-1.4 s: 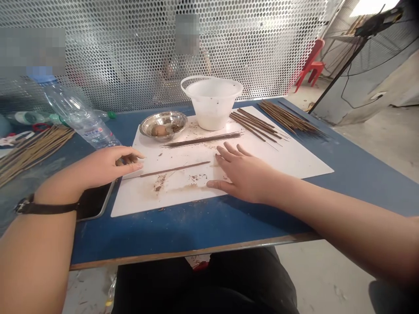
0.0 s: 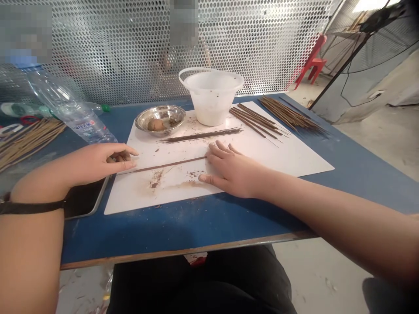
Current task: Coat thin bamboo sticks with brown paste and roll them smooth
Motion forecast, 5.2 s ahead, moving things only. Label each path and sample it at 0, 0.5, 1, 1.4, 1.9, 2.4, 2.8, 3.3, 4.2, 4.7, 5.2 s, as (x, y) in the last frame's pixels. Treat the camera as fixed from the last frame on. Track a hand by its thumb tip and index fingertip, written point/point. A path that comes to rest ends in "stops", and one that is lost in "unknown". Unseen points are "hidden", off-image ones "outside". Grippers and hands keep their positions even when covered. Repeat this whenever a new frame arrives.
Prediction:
paste-coated bamboo stick: (164, 165) (163, 164) (163, 163) (163, 165) (161, 165) (164, 165) (164, 164) (160, 152) (299, 153) (264, 122) (261, 115)
left hand: (136, 163)/(134, 156) (135, 163)/(133, 156) (135, 163)/(133, 156) (133, 167)/(131, 159) (128, 173)/(124, 172) (129, 175)/(125, 177) (131, 166)/(125, 168) (124, 171)/(116, 173) (269, 189)/(254, 190) (260, 139)/(256, 137) (272, 137)/(262, 132)
right hand: (198, 179)/(205, 161) (198, 179)/(203, 158) (198, 178)/(203, 159) (206, 170)/(208, 157) (199, 188)/(200, 155) (222, 150)/(215, 150) (225, 142)/(225, 144) (224, 140)/(227, 145) (271, 114)/(269, 108) (259, 117)/(253, 115) (254, 120)/(249, 118)

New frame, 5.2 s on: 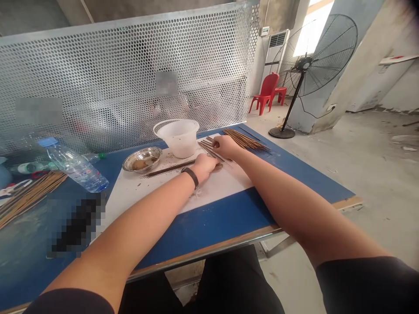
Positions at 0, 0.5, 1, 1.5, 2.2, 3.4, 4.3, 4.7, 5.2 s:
large lump of brown paste: (138, 164) (138, 164) (138, 164) (138, 164) (138, 164) (136, 165) (133, 163) (131, 162) (134, 172)
short roll of brown paste: (190, 178) (190, 178) (190, 178) (190, 178) (190, 178) (186, 173) (150, 151) hidden hidden
left hand: (229, 161)/(220, 159) (189, 166)/(187, 165) (172, 168)/(173, 171) (161, 169)/(166, 172) (156, 182)/(155, 181) (140, 169)/(145, 171) unknown
right hand: (217, 150)/(213, 149) (217, 151)/(212, 150) (214, 152)/(209, 150) (209, 167)/(211, 165) (198, 170)/(201, 166) (186, 178)/(188, 179) (152, 153)/(150, 155) (148, 164)/(145, 159) (143, 173)/(135, 165)

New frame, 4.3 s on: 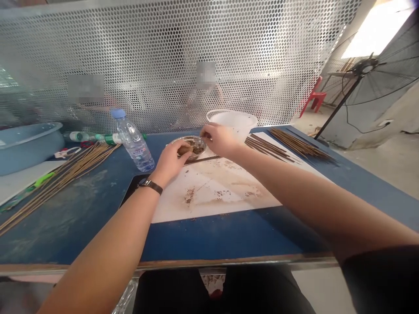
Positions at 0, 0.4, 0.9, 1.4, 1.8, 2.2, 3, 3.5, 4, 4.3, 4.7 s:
large lump of brown paste: (187, 146) (189, 145) (198, 155) (200, 161) (200, 155) (201, 156) (205, 159) (200, 156) (198, 156) (177, 145) (191, 148)
right hand: (206, 140)/(202, 141) (202, 150)/(198, 145) (204, 159)/(196, 149) (201, 162)/(200, 161) (201, 169)/(212, 172) (205, 165)/(212, 172) (206, 179)/(213, 174) (198, 161)/(202, 174) (202, 159)/(210, 171) (213, 154)/(222, 156) (210, 152)/(217, 160)

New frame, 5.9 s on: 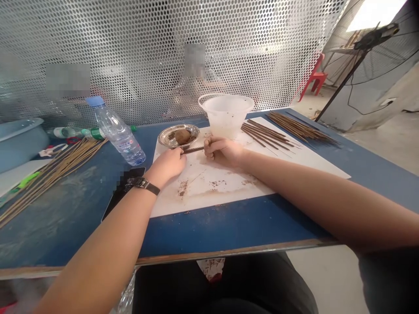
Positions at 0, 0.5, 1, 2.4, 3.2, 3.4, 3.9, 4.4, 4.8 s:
thin bare bamboo stick: hidden hidden hidden (222, 119) (225, 104) (224, 106) (220, 118) (230, 104) (214, 119)
small ball of brown paste: hidden hidden hidden (199, 153) (196, 162) (193, 163) (192, 166) (191, 169) (190, 172)
left hand: (182, 156)/(184, 155) (182, 159)/(184, 160) (182, 159)/(181, 163) (202, 158)/(203, 161) (210, 171)/(198, 170) (206, 165)/(203, 168) (210, 197)/(214, 179) (216, 186)/(207, 162) (199, 175)/(196, 179)
right hand: (208, 153)/(209, 146) (210, 154)/(212, 145) (216, 150)/(218, 144) (201, 137)/(209, 144) (212, 153)/(216, 158) (212, 153)/(216, 158) (213, 151)/(218, 156) (217, 145)/(223, 151) (216, 158)/(217, 159)

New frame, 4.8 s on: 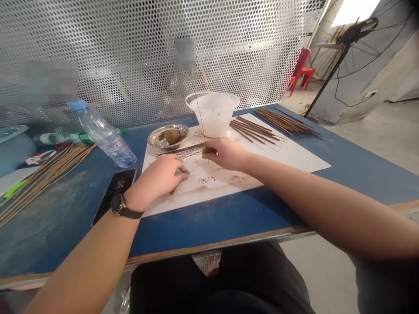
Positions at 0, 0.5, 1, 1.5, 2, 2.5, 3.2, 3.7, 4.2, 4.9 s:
thin bare bamboo stick: (200, 118) (200, 117) (206, 110) (210, 101) (197, 108) (196, 110) (192, 111) (198, 112) (205, 111) (209, 110)
small ball of brown paste: (179, 171) (186, 171) (185, 167) (191, 165) (192, 164) (193, 165) (191, 162) (194, 156) (192, 159) (193, 160)
left hand: (189, 174)/(187, 178) (198, 174)/(198, 175) (197, 174)/(193, 172) (203, 171)/(201, 169) (201, 169)/(199, 169) (200, 171)/(199, 170) (200, 166)/(201, 164) (202, 160)/(202, 157) (197, 165)/(199, 158) (193, 167)/(196, 165)
right hand: (205, 156)/(205, 157) (206, 157)/(205, 156) (204, 155)/(206, 155) (199, 156)/(203, 158) (197, 160)/(200, 163) (195, 157)/(204, 161) (194, 158)/(201, 163) (197, 148)/(204, 153) stops

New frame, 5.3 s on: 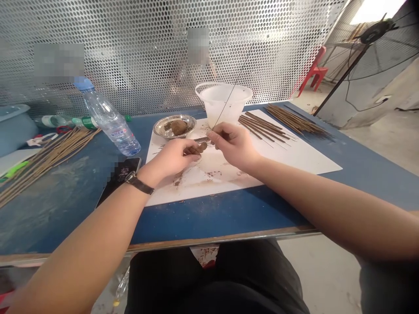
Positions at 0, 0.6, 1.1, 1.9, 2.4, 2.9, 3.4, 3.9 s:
thin bare bamboo stick: (228, 99) (197, 155) (198, 162) (199, 161) (204, 160) (204, 163) (195, 166) (193, 168)
small ball of brown paste: (202, 147) (182, 159) (183, 162) (196, 161) (197, 161) (198, 163) hidden hidden
left hand: (201, 156)/(201, 155) (173, 161)/(175, 165) (180, 165)/(178, 167) (193, 163)/(190, 166) (192, 163)/(190, 166) (192, 166)/(190, 169) (188, 168)/(190, 173) (190, 168)/(190, 162)
right hand: (206, 133)/(215, 143) (204, 153)/(206, 152) (215, 164)/(216, 165) (205, 160)/(206, 162) (214, 160)/(215, 164) (212, 163)/(210, 166) (191, 198)/(196, 171) (186, 195)/(194, 170)

